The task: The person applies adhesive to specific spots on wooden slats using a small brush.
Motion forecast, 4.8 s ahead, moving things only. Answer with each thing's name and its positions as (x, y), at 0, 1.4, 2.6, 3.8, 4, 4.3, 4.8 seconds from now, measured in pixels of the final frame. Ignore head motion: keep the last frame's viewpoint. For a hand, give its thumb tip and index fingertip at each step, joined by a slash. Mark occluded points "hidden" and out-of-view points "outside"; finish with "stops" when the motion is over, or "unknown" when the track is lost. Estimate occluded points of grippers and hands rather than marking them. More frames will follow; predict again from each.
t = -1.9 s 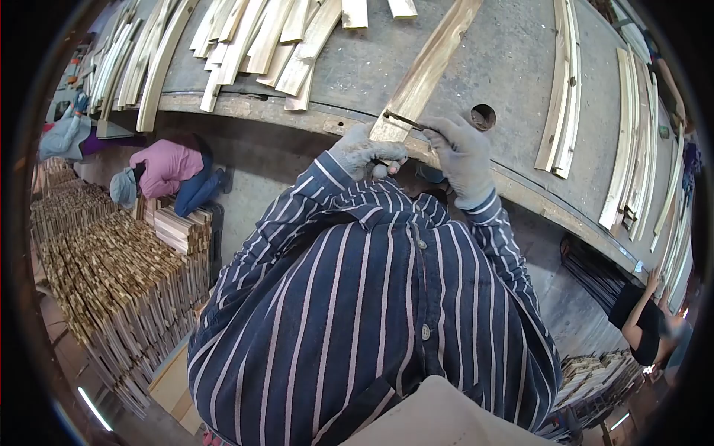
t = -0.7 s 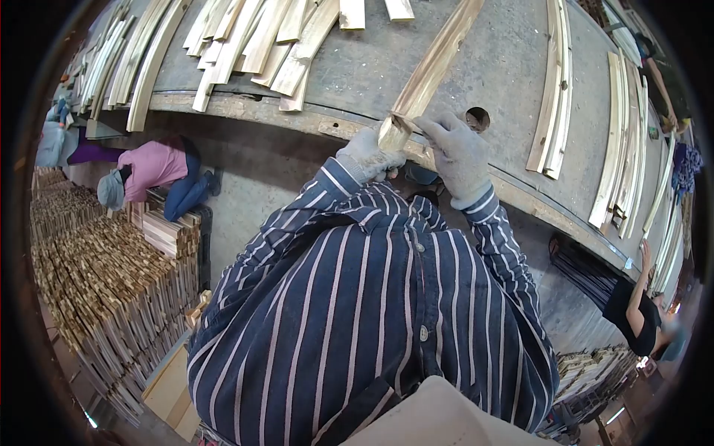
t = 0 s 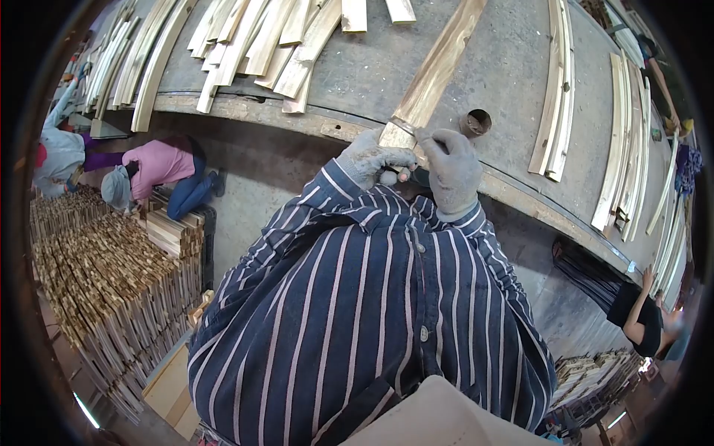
wooden slat with brown grain and knots: (437, 65) (452, 71) (443, 71) (451, 72) (450, 72) (450, 76) (474, 72)
thin dark applicator tool: (407, 128) (421, 126) (398, 148) (410, 136) (424, 113) (436, 137) (484, 90)
left hand: (412, 158)/(414, 151) (418, 168)/(418, 157) (410, 162)/(408, 151) (410, 158)/(408, 142) (407, 156)/(407, 137) (413, 155)/(414, 144) (433, 171)/(427, 165)
right hand: (431, 151)/(423, 129) (441, 149)/(433, 132) (426, 160)/(412, 146) (437, 154)/(425, 135) (447, 138)/(436, 119) (449, 145)/(437, 130) (477, 98)/(482, 105)

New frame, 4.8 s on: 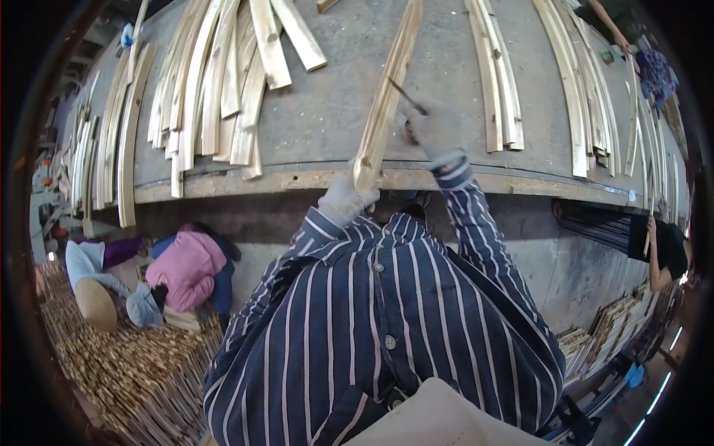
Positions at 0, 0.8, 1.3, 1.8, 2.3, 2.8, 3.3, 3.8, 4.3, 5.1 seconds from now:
wooden slat with brown grain and knots: (390, 84) (440, 69) (461, 102) (334, 126) (344, 146) (344, 140) (332, 135) (344, 123) (352, 118) (360, 114)
thin dark applicator tool: (406, 96) (421, 83) (455, 89) (449, 111) (417, 123) (438, 128) (388, 87) (385, 69) (405, 66) (403, 70)
left hand: (384, 191)/(379, 187) (444, 209)/(420, 147) (425, 81)/(428, 91) (343, 143)/(345, 128) (331, 210)/(326, 180) (327, 218)/(325, 185) (316, 225)/(309, 187) (325, 237)/(327, 195) (324, 225)/(322, 193) (329, 235)/(331, 197)
right hand: (401, 107)/(410, 111) (435, 93)/(440, 96) (456, 102)/(466, 109) (459, 112)/(457, 107) (426, 121)/(427, 120) (445, 126)/(451, 130) (405, 100)/(404, 91) (400, 85)/(397, 72) (422, 85)/(417, 73) (421, 87)/(417, 73)

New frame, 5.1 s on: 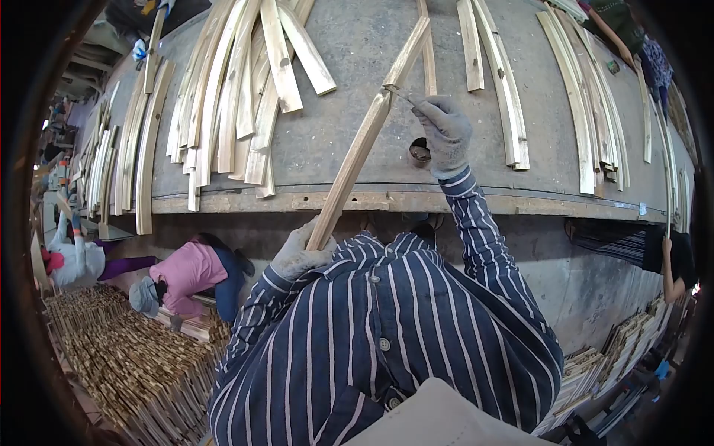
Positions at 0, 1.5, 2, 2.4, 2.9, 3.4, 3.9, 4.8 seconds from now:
thin dark applicator tool: (403, 97) (397, 118) (410, 109) (396, 116) (408, 109) (399, 119) (400, 125) (414, 106)
left hand: (333, 253)/(336, 218) (326, 250)/(325, 208) (329, 257)/(335, 216) (328, 263)/(343, 221) (332, 260)/(342, 223) (332, 253)/(338, 216) (329, 246)/(331, 215) (330, 244)/(328, 216)
right hand: (420, 112)/(415, 100) (419, 127)/(411, 117) (419, 123)/(413, 111) (408, 130)/(402, 115) (433, 130)/(420, 115) (429, 137)/(413, 122) (428, 141)/(410, 127) (435, 127)/(425, 110)

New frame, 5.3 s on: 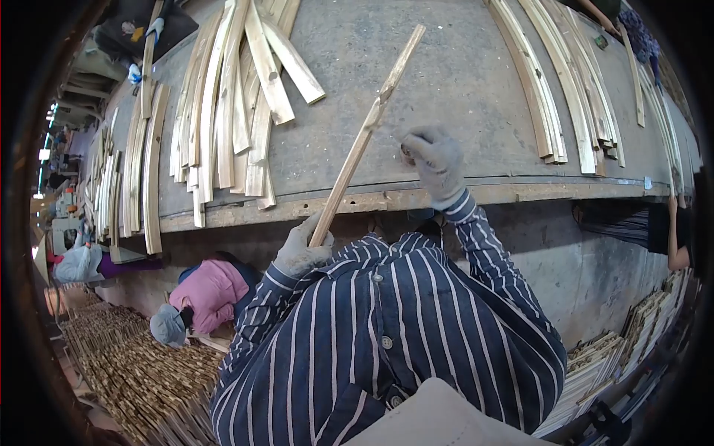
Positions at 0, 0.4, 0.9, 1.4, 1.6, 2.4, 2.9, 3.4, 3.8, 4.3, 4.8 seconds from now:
wooden slat with brown grain and knots: (359, 143) (408, 107) (509, 57) (520, 62) (510, 76) (519, 86) (516, 69) stops
thin dark applicator tool: (396, 138) (465, 144) (510, 125) (537, 114) (568, 126) (558, 123) (566, 107) (459, 101) (415, 102) (423, 104) (438, 118)
pale wooden slat with dark knot: (261, 51) (261, 51) (261, 51) (261, 51) (261, 51) (261, 51) (261, 51) (253, 41) (265, 118) (345, 129) (341, 144)
left hand: (329, 247)/(331, 219) (419, 128)/(412, 119) (513, 69)/(507, 69) (517, 51)/(501, 50) (515, 51)/(500, 52) (521, 56)/(510, 64) (459, 66)/(441, 64) (278, 102)/(261, 105) (274, 234)/(289, 206) (286, 228)/(275, 209) (273, 254)/(263, 232)
right hand: (418, 145)/(402, 130) (463, 155)/(468, 152) (510, 141)/(521, 140) (538, 113)/(545, 111) (564, 121)/(566, 123) (556, 119)/(554, 122) (565, 113)/(565, 115) (469, 112)/(471, 106) (422, 113)/(426, 116) (432, 116)/(435, 118) (451, 122)/(455, 122)

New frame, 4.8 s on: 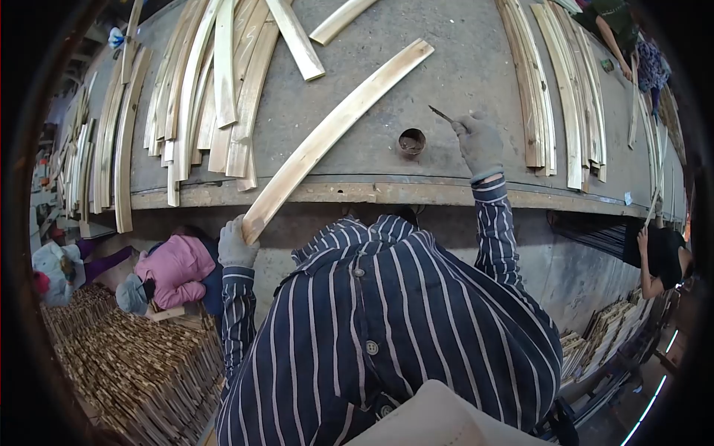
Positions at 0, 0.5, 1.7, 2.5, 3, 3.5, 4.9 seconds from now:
thin dark applicator tool: (443, 116) (431, 130) (427, 72) (425, 68) (410, 73) (484, 89) (517, 85)
pale wooden slat with dark knot: (332, 127) (325, 133) (312, 135) (313, 132) (312, 134) (399, 106) (519, 67)
left hand: (253, 240)/(243, 216) (246, 239)/(237, 213) (222, 247)/(212, 228) (218, 252)/(209, 231) (225, 253)/(214, 237) (360, 195)/(379, 186) (377, 166)/(375, 153)
right hand: (456, 124)/(459, 123) (443, 129)/(444, 127) (434, 77)/(436, 76) (431, 73)/(430, 69) (418, 79)/(414, 72) (476, 103)/(471, 108) (524, 96)/(528, 98)

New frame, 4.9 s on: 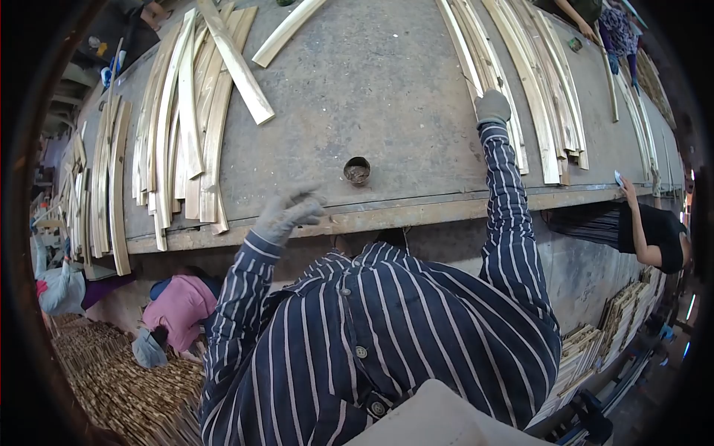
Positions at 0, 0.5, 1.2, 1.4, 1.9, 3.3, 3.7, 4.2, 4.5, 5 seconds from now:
thin dark applicator tool: (471, 87) (463, 92) (451, 98) (457, 94) (474, 84) (471, 97) (467, 98) (453, 96) (458, 97) (471, 93)
pale wooden slat with dark knot: (470, 67) (461, 58) (451, 61) (456, 65) (469, 69) (475, 93) (473, 94) (460, 85) (455, 90) (469, 80)
plain pale wooden slat: (231, 58) (231, 58) (223, 70) (220, 87) (222, 99) (233, 116) (237, 108) (232, 111) stops
left hand: (314, 202)/(317, 188) (254, 132)/(237, 128) (258, 123)/(247, 118) (252, 148)/(247, 141) (247, 165)/(241, 154) (255, 185)/(249, 174) (259, 190)/(252, 177) stops
right hand: (480, 97)/(485, 98) (476, 99)/(492, 92) (451, 115)/(470, 105) (462, 106)/(472, 103) (480, 102)/(491, 99) (484, 111)/(490, 106) (473, 109)/(487, 101) (459, 109)/(473, 106) (453, 110)/(472, 117) (476, 105)/(486, 106)

